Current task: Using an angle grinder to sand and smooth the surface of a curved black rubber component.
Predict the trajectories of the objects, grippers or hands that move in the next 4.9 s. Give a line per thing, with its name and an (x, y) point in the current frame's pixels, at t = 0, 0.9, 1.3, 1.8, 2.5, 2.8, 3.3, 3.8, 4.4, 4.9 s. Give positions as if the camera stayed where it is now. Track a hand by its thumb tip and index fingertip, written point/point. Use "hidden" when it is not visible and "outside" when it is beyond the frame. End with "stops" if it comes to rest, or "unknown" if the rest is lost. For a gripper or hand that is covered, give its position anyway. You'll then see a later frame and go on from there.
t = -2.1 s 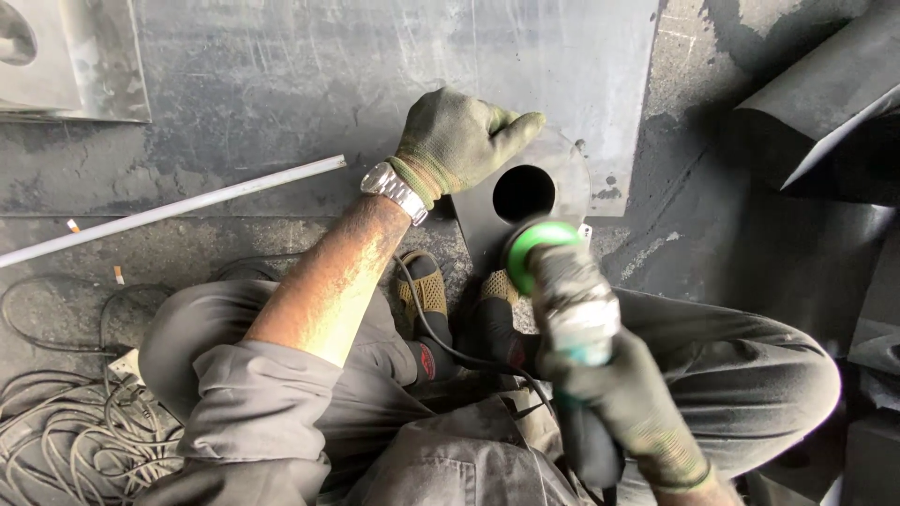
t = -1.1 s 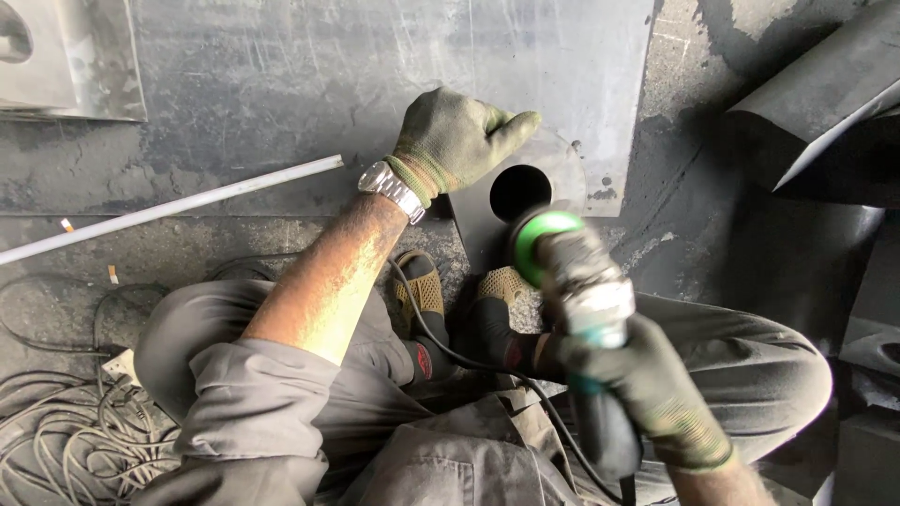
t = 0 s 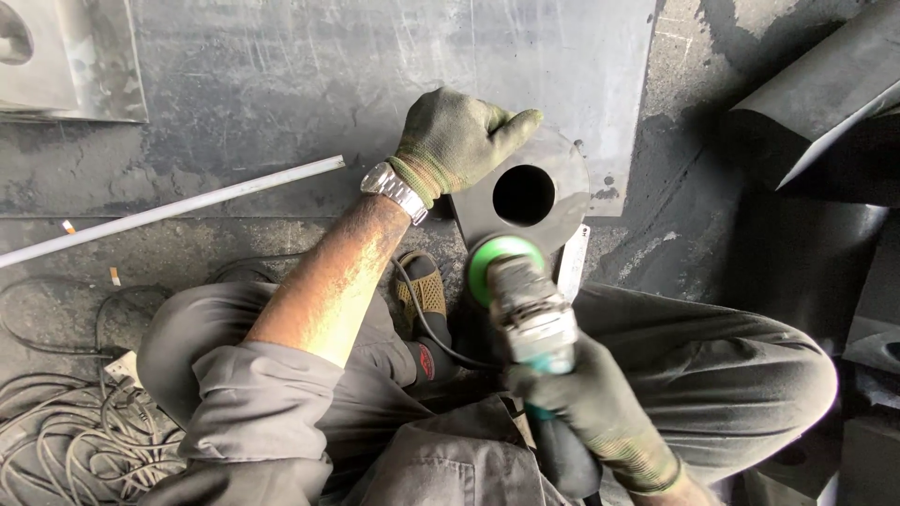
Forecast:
angle grinder with green pad: (539, 340) (580, 345) (652, 303) (586, 359) (581, 336) (556, 352) (541, 335) (570, 314) (586, 311) (568, 324)
curved black rubber block with hole: (520, 194) (515, 195) (514, 193) (507, 180) (502, 187) stops
left hand: (537, 126)/(495, 157) (531, 123)/(492, 148) (491, 110)/(470, 140) (475, 177)/(441, 90) (473, 191)/(490, 88) (474, 193)/(488, 89) (496, 147)/(494, 99) (499, 135)/(497, 88) (498, 144)/(494, 100) (498, 143)/(494, 99)
right hand: (518, 381)/(520, 340) (551, 385)/(553, 351) (624, 343)/(619, 322) (560, 401)/(564, 364) (551, 378)/(552, 348) (548, 402)/(543, 356) (528, 386)/(528, 338) (547, 370)/(545, 332) (565, 361)/(566, 330) (548, 369)/(550, 330)

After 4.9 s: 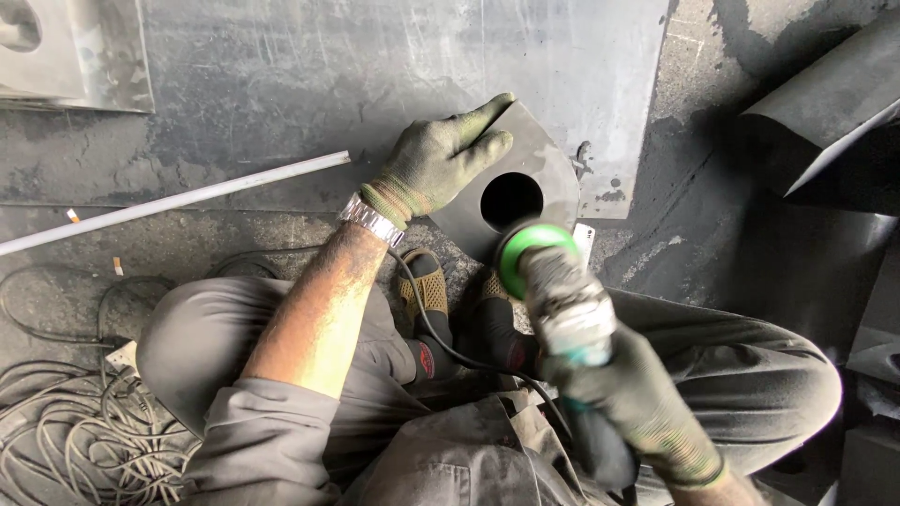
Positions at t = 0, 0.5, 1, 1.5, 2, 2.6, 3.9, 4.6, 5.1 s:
angle grinder with green pad: (574, 329) (577, 336) (563, 355) (669, 322) (552, 373) (567, 355) (593, 318) (549, 353) (551, 348)
curved black rubber block with hole: (509, 190) (511, 187) (509, 190) (519, 191) (494, 207) (490, 212) (495, 213) (493, 215) (483, 225)
left hand: (508, 144)/(505, 98) (506, 142)/(507, 98) (507, 144)/(507, 97) (516, 184)/(476, 101) (488, 187)/(539, 128) (487, 196)/(545, 144) (524, 128)/(480, 156) (522, 137)/(479, 157) (520, 152)/(496, 158)
right hand: (552, 374)/(554, 334) (554, 381)/(554, 340) (545, 398)/(546, 354) (644, 359)/(640, 341) (529, 413)/(525, 364) (548, 400)/(549, 351) (572, 369)/(569, 326) (541, 402)/(536, 353) (541, 399)/(532, 351)

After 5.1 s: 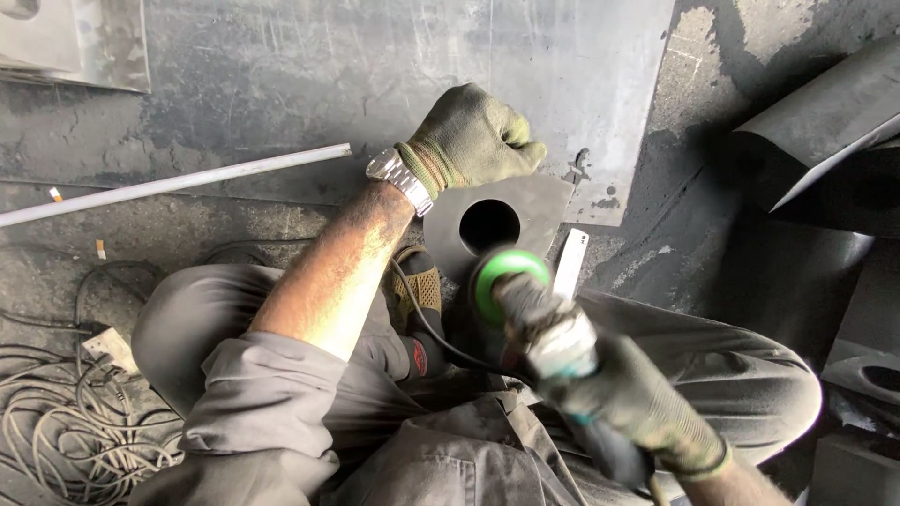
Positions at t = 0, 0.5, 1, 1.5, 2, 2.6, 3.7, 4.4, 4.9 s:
angle grinder with green pad: (558, 346) (574, 327) (575, 367) (571, 371) (574, 359) (573, 361) (564, 361) (625, 329) (599, 319)
curved black rubber block with hole: (495, 222) (501, 223) (497, 221) (522, 205) (533, 205) (528, 206) stops
left hand: (537, 152)/(512, 157) (544, 148)/(507, 160) (539, 123)/(500, 149) (522, 180)/(507, 87) (532, 197)/(554, 105) (532, 197)/(549, 106) (542, 161)/(549, 112) (540, 149)/(555, 110) (528, 141)/(554, 109)
right hand: (548, 395)/(539, 349) (562, 383)/(555, 338) (558, 419)/(553, 364) (547, 407)/(551, 360) (556, 408)/(552, 364) (559, 415)/(555, 366) (546, 403)/(543, 351) (601, 374)/(598, 350) (574, 365)/(569, 327)

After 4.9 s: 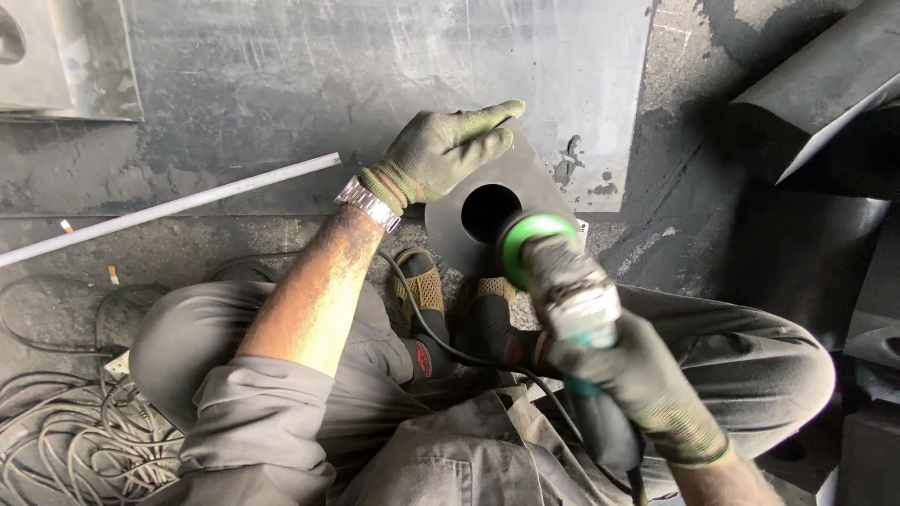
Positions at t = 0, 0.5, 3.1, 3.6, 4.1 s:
curved black rubber block with hole: (496, 205) (490, 207) outside outside outside
left hand: (494, 142)/(517, 108) (497, 139)/(520, 115) outside outside outside/(24, 100)

